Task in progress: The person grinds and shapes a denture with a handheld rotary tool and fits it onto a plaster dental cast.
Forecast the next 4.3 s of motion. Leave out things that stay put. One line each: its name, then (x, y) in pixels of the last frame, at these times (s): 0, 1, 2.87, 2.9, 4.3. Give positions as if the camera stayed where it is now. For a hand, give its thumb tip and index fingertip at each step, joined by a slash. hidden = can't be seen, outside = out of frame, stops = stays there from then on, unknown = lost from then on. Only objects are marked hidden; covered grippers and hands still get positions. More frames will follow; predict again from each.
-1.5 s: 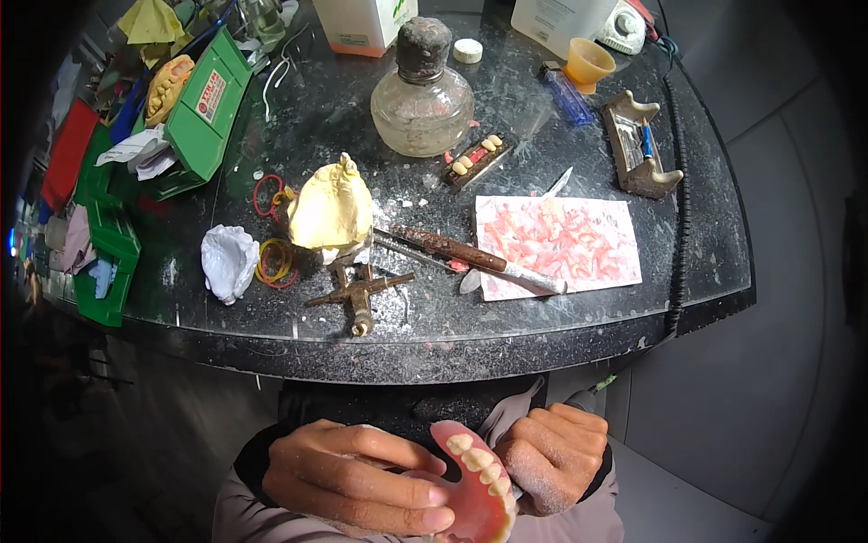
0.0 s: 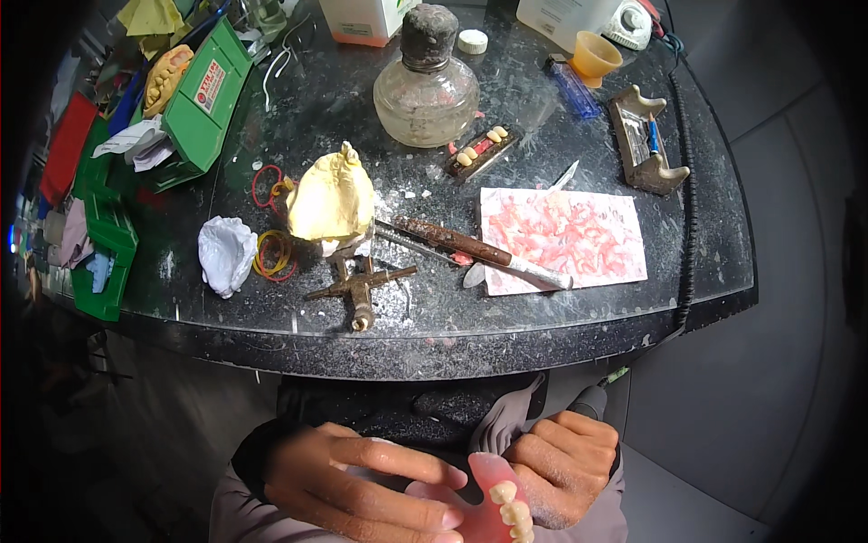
pink denture with white teeth: (488, 512) (482, 513) (422, 441) stops
handheld rotary tool: (572, 428) (566, 428) (558, 488) (559, 488) (552, 491)
left hand: (432, 527)/(420, 524) (463, 539)/(423, 529) (346, 448)/(365, 422) (344, 450)/(368, 419) (335, 466)/(400, 385)
right hand: (504, 488)/(520, 469) (504, 489)/(513, 470) (448, 496)/(494, 429) (447, 495)/(494, 430) (458, 493)/(488, 432)

